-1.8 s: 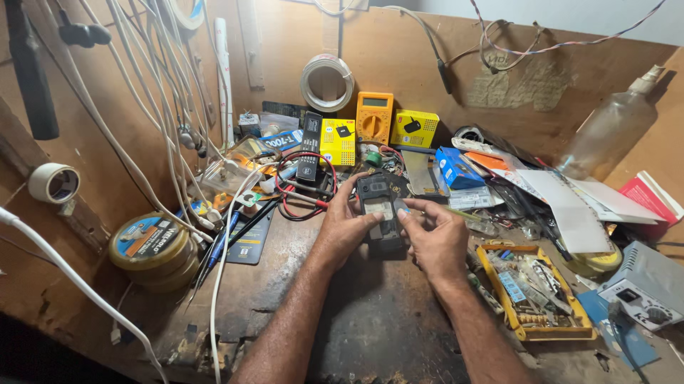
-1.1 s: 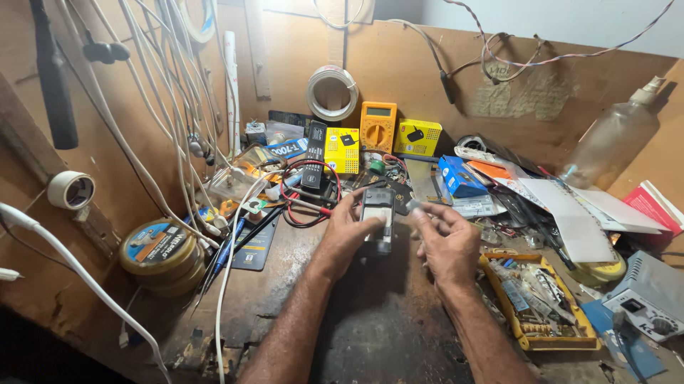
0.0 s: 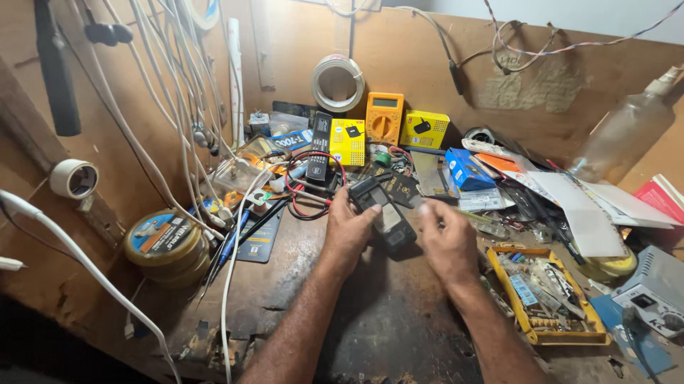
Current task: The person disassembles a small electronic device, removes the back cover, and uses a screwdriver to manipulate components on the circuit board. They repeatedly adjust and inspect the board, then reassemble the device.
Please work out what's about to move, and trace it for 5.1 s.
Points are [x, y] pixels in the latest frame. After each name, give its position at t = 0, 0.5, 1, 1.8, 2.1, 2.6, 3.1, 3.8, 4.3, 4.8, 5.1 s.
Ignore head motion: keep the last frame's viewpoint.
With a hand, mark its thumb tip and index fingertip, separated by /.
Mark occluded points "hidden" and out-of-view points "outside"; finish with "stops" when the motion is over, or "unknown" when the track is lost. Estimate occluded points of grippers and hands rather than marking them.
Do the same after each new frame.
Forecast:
small black mobile phone: [384, 215] [381, 218] [381, 217] [381, 216] [380, 217] [377, 215] [371, 207] [361, 201] [371, 206] [377, 210] [377, 211]
thin metal pry blade tool: [426, 210] [419, 219] [406, 218] [414, 216] [409, 215] [408, 206] [423, 203] [437, 218] [433, 208] [414, 208] [410, 208]
left hand: [378, 207]/[369, 187] [374, 208]/[361, 178] [375, 209]/[362, 178] [376, 207]/[364, 178] [376, 207]/[362, 178] [372, 207]/[357, 178] [371, 204]/[357, 182] [362, 199]/[346, 186] [370, 203]/[362, 183] [375, 207]/[364, 182] [375, 207]/[363, 182]
right hand: [424, 203]/[423, 199] [404, 216]/[406, 202] [402, 215]/[402, 203] [401, 210]/[405, 197] [398, 208]/[400, 197] [392, 202]/[395, 191] [413, 198]/[418, 189] [411, 231]/[435, 222] [420, 198]/[418, 192] [400, 205]/[403, 191] [397, 206]/[398, 192]

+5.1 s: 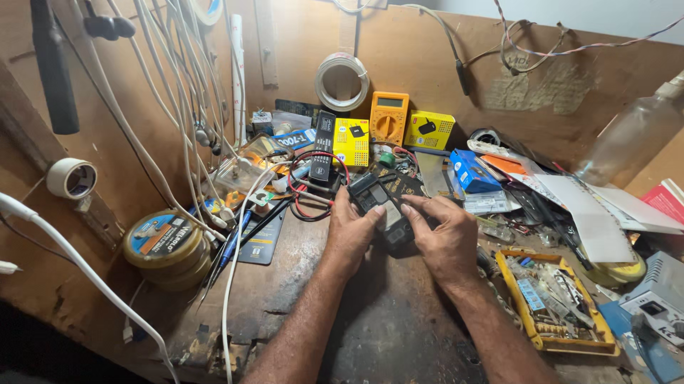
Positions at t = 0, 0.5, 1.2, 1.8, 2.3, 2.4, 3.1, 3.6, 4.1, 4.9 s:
small black mobile phone: [384, 213] [381, 213] [383, 211] [384, 212] [385, 213] [384, 212] [380, 209] [371, 203] [373, 204] [378, 206]
right hand: [404, 208]/[406, 195] [399, 211]/[399, 201] [412, 204]/[414, 192] [407, 210]/[406, 195] [403, 210]/[403, 194] [401, 210]/[400, 196] [417, 203]/[418, 191] [418, 211]/[422, 202] [407, 215]/[408, 202] [407, 213]/[405, 206]

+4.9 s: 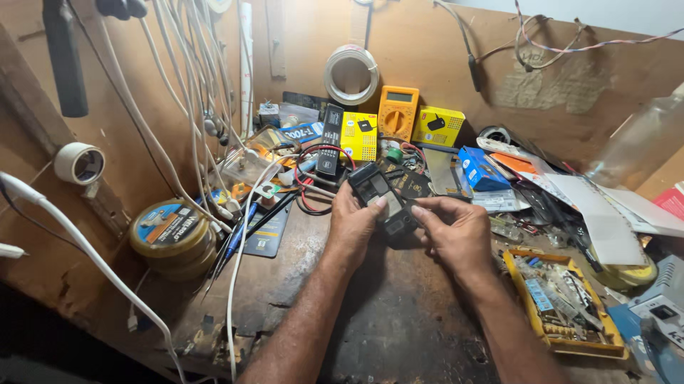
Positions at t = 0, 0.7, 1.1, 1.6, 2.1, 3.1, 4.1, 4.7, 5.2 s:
small black mobile phone: [384, 202] [387, 207] [394, 210] [393, 210] [390, 208] [393, 210] [398, 212] [386, 204] [382, 202]
thin metal pry blade tool: [426, 210] [432, 203] [424, 193] [414, 189] [401, 195] [414, 192] [418, 186] [423, 198] [407, 199]
right hand: [414, 210]/[412, 202] [419, 203]/[421, 187] [413, 193]/[412, 175] [405, 190]/[405, 174] [402, 205]/[396, 178] [402, 192]/[401, 175] [408, 187]/[405, 180] [410, 198]/[409, 182] [411, 202]/[401, 184]

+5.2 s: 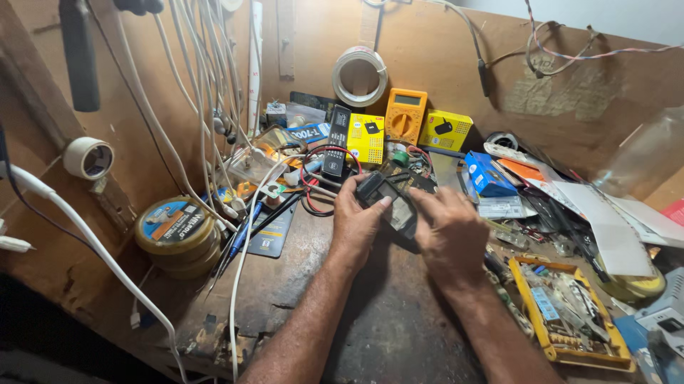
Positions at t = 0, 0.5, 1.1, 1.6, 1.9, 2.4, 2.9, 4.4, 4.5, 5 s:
thin metal pry blade tool: [418, 206] [435, 200] [432, 203] [426, 204] [435, 201] [446, 193] [463, 208] [418, 220] stops
left hand: [389, 198]/[376, 177] [392, 199]/[379, 177] [392, 199]/[379, 177] [392, 199]/[380, 177] [393, 199]/[381, 177] [388, 196]/[377, 175] [375, 177]/[366, 165] [381, 193]/[396, 180] stops
right hand: [421, 209]/[412, 190] [421, 202]/[420, 189] [421, 203]/[420, 186] [423, 205]/[416, 189] [420, 200]/[419, 189] [432, 192]/[431, 181] [420, 206]/[430, 194] [384, 241]/[395, 222] stops

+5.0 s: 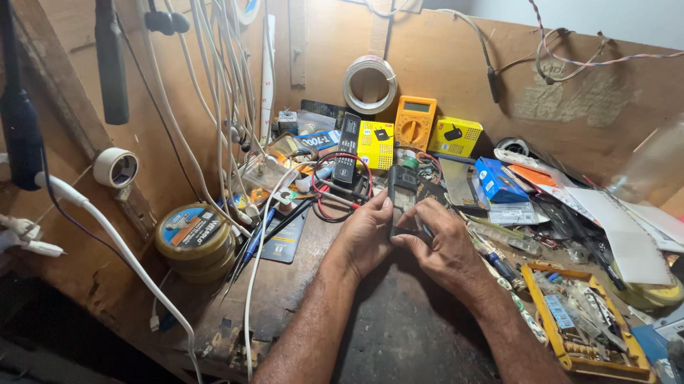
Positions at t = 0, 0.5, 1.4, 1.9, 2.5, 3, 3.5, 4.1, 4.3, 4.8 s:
small black mobile phone: [402, 203] [400, 201] [400, 202] [400, 202] [416, 215] [408, 223] [393, 221] [399, 227] stops
thin metal pry blade tool: [424, 227] [424, 226] [426, 226] [425, 225] [479, 201] [482, 207] [457, 201] [455, 204] [453, 204] [436, 202]
left hand: [392, 201]/[405, 184] [391, 199]/[403, 184] [391, 201]/[403, 182] [391, 197]/[404, 180] [401, 188]/[429, 200] [401, 192]/[422, 200] [391, 188]/[413, 184] [400, 196]/[421, 199] [400, 197]/[421, 196] [397, 195]/[413, 205]
right hand: [394, 244]/[404, 227] [397, 238]/[404, 224] [399, 236]/[407, 222] [400, 233]/[409, 217] [472, 187]/[451, 198] [504, 185]/[457, 194] [447, 201]/[448, 190] [439, 199]/[438, 182] [439, 200]/[438, 181] [435, 205]/[428, 184]

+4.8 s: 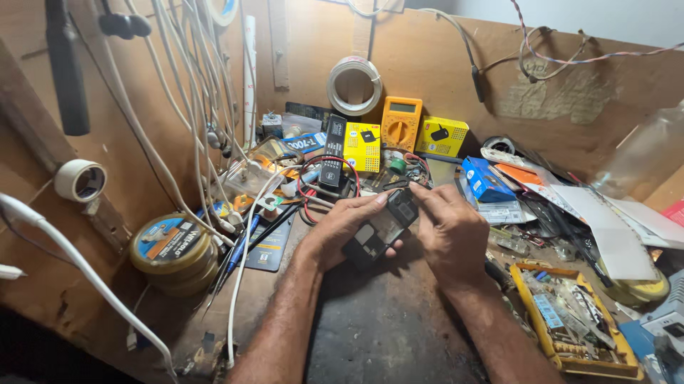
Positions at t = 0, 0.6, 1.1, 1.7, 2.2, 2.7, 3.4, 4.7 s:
small black mobile phone: [381, 229] [386, 229] [394, 195] [367, 200] [369, 201] [370, 202] [369, 201] [376, 205]
thin metal pry blade tool: [421, 203] [445, 197] [472, 204] [438, 211] [424, 217] [422, 218] [414, 218] [416, 224]
left hand: [382, 197]/[399, 207] [385, 193]/[401, 214] [377, 187]/[382, 183] [371, 204]/[358, 186] [375, 205]/[361, 184] [375, 207]/[362, 187] [374, 206]/[361, 184] [341, 180]/[378, 178]
right hand: [421, 206]/[412, 185] [431, 194]/[429, 182] [429, 201]/[437, 205] [424, 209]/[425, 203] [410, 217]/[412, 208] [409, 217]/[410, 207] [407, 217]/[406, 206] [377, 242]/[412, 210]

